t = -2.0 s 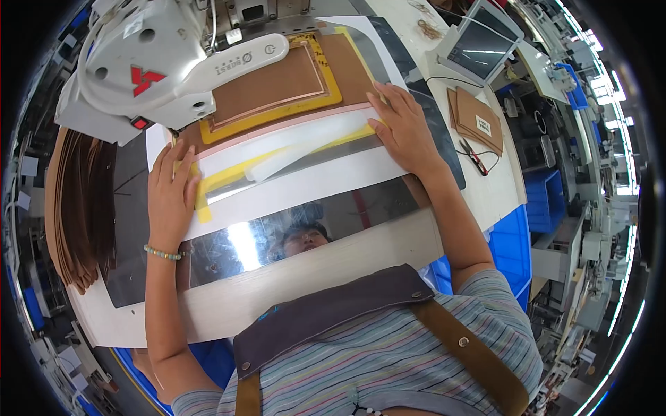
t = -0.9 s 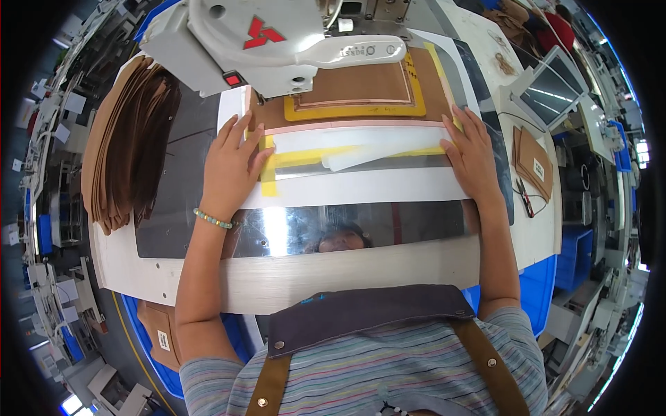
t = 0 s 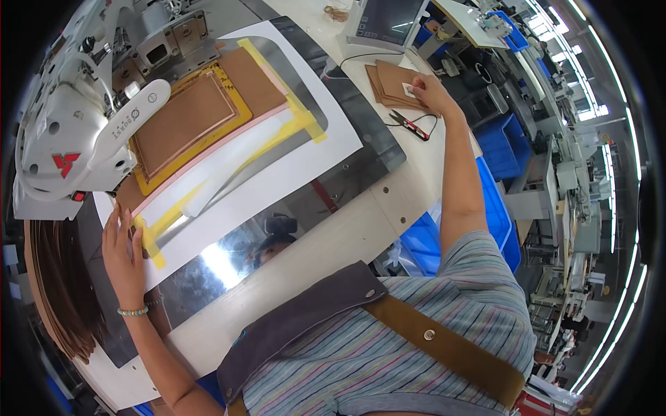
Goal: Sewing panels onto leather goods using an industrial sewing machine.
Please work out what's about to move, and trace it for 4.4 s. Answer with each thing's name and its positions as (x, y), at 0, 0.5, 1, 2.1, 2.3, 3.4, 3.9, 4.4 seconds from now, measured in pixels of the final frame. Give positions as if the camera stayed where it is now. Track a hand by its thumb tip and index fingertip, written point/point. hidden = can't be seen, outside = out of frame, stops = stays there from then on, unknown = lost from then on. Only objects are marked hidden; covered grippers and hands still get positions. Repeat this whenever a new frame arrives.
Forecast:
large brown leather panel: (194, 122) (196, 130) (206, 111) (198, 122) (205, 121) (200, 120) stops
brown pocket piece with white label: (403, 85) (204, 79) (179, 128) (189, 119) (194, 118) (195, 113) stops
left hand: (135, 231)/(126, 209) (118, 196)/(116, 183) (143, 174)/(147, 157) (122, 171)/(125, 153) (144, 154)/(145, 134) (135, 160)/(138, 141) (131, 175)/(127, 153) (132, 176)/(127, 154)
right hand: (414, 92)/(416, 90) (222, 75)/(216, 68) (184, 123)/(179, 120) (168, 151)/(156, 152) (180, 134)/(171, 132) (172, 154)/(157, 164) (170, 159)/(157, 173) (168, 158)/(159, 168)

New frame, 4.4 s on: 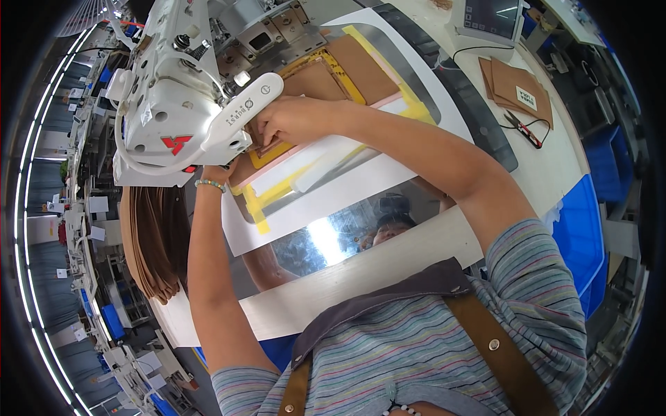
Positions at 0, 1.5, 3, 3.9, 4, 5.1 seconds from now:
large brown leather panel: (307, 104) (320, 141) (299, 157) (258, 184) (257, 186) (241, 193)
brown pocket piece with white label: (304, 94) (317, 148) (300, 154) (257, 183) (256, 184) (239, 191)
left hand: (241, 150)/(236, 130) (249, 196)/(251, 180) (315, 178)/(305, 148) (297, 177)/(287, 151) (295, 177)/(285, 151) (281, 218)/(279, 190)
right hand: (279, 138)/(269, 147) (308, 134)/(296, 132) (350, 128)/(332, 119) (304, 149)/(287, 143) (304, 152)/(288, 145) (314, 198)/(287, 200)

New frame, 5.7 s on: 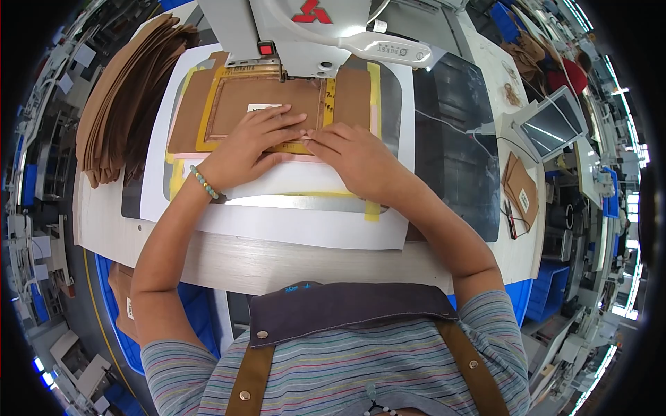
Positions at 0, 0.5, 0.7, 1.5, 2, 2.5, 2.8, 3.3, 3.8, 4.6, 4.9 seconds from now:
large brown leather panel: (268, 108) (272, 89) (273, 83) (283, 75) (279, 81) (363, 82) (387, 86) (192, 104) (133, 296) (136, 312) (152, 303)
brown pocket piece with white label: (265, 106) (268, 86) (269, 81) (271, 79) (271, 79) (271, 79) (271, 79) (193, 103) (135, 301) (142, 311) (147, 318)
left hand: (287, 158)/(303, 133) (292, 129)/(303, 111) (296, 116)/(306, 101) (198, 85)/(196, 70) (190, 92)/(191, 85) (249, 84)/(239, 85) (269, 86)/(262, 76) (121, 141)/(122, 119) (121, 348)/(108, 340) (111, 277)/(100, 278) (180, 160)/(182, 138)
right hand: (330, 161)/(311, 148) (353, 134)/(337, 120) (354, 134)/(339, 122) (359, 126)/(345, 117) (487, 132)/(492, 115) (357, 148)/(357, 140) (331, 154)/(328, 145) (349, 141)/(355, 125) (367, 134)/(370, 118) (361, 139)/(362, 122) (362, 137)/(364, 132)

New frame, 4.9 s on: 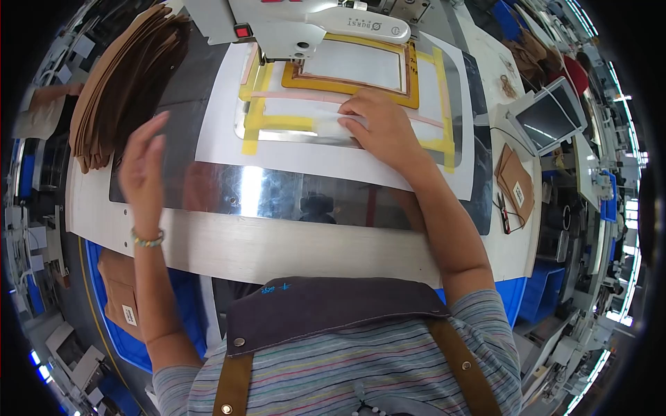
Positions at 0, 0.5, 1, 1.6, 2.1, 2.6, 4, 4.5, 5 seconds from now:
translucent white strip: (338, 127) (334, 140) (324, 124) (359, 57) (312, 68) (353, 76) (345, 77) (338, 75) hidden
large brown leather panel: hidden hidden hidden hidden hidden hidden (99, 79) (119, 49) (79, 70)
left hand: (161, 142)/(164, 121) (330, 156)/(319, 138) (315, 129)/(310, 118) (280, 106)/(277, 90) (296, 121)/(285, 88) (294, 117)/(286, 83) (202, 65)/(199, 46) (112, 67)/(109, 62) (70, 71)/(73, 71)
right hand: (345, 120)/(347, 115) (348, 138)/(350, 127) (337, 125)/(340, 126) (369, 61)/(370, 62) (315, 82)/(327, 79) (393, 85)/(396, 82) (383, 82)/(367, 76) (370, 82)/(365, 84) (499, 74)/(508, 74)

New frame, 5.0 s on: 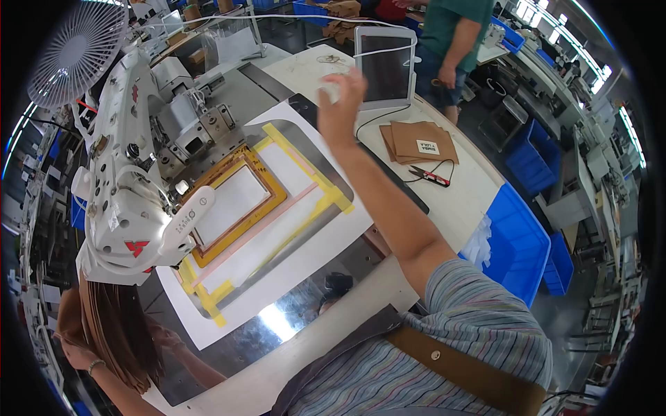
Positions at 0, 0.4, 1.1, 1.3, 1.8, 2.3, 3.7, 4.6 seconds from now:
large brown leather panel: (73, 317) (141, 307) (160, 300) (161, 297) (164, 299) (198, 253) (236, 207) (245, 197)
left hand: (66, 320)/(68, 318) (168, 317)/(165, 306) (174, 344)/(170, 341) (164, 351)/(162, 346) (159, 358)/(157, 354) (170, 308)/(169, 296) (211, 282)/(201, 264) (192, 287)/(184, 266)
right hand: (325, 95)/(329, 88) (331, 119)/(331, 112) (222, 275)/(211, 273) (218, 276)/(215, 276) (218, 278)/(219, 278) (275, 227)/(277, 227) (328, 197)/(327, 175) (429, 135)/(433, 133)

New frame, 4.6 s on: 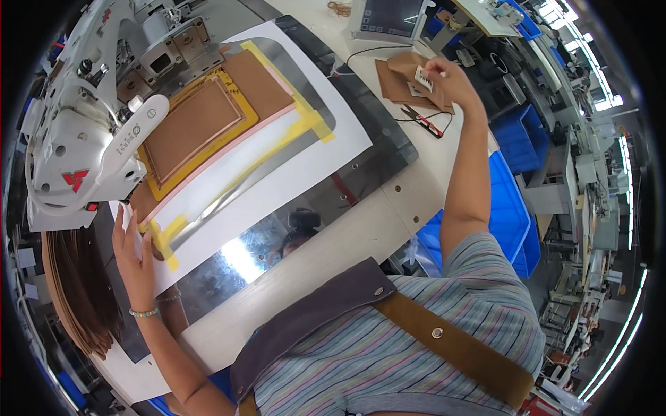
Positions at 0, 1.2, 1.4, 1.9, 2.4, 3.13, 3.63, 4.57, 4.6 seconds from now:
large brown leather panel: (202, 125) (215, 117) (207, 126) (207, 126) (208, 126) (207, 119) (207, 122) (218, 162) (219, 162)
brown pocket piece with white label: (418, 75) (203, 116) (192, 123) (198, 122) (200, 121) (195, 114) (197, 115) (208, 166) (210, 168)
left hand: (144, 235)/(134, 212) (155, 180)/(160, 164) (131, 191)/(128, 178) (151, 171)/(152, 153) (151, 165)/(153, 144) (143, 184)/(138, 165) (142, 186)/(137, 169) (136, 231)/(138, 216) (137, 233)/(139, 218)
right hand: (419, 75)/(423, 75) (187, 162)/(172, 173) (178, 169)/(163, 182) (184, 167)/(166, 180) (186, 164)/(165, 179) (181, 162)/(165, 175) (181, 161)/(167, 170) (191, 162)/(173, 172) (192, 162)/(173, 172)

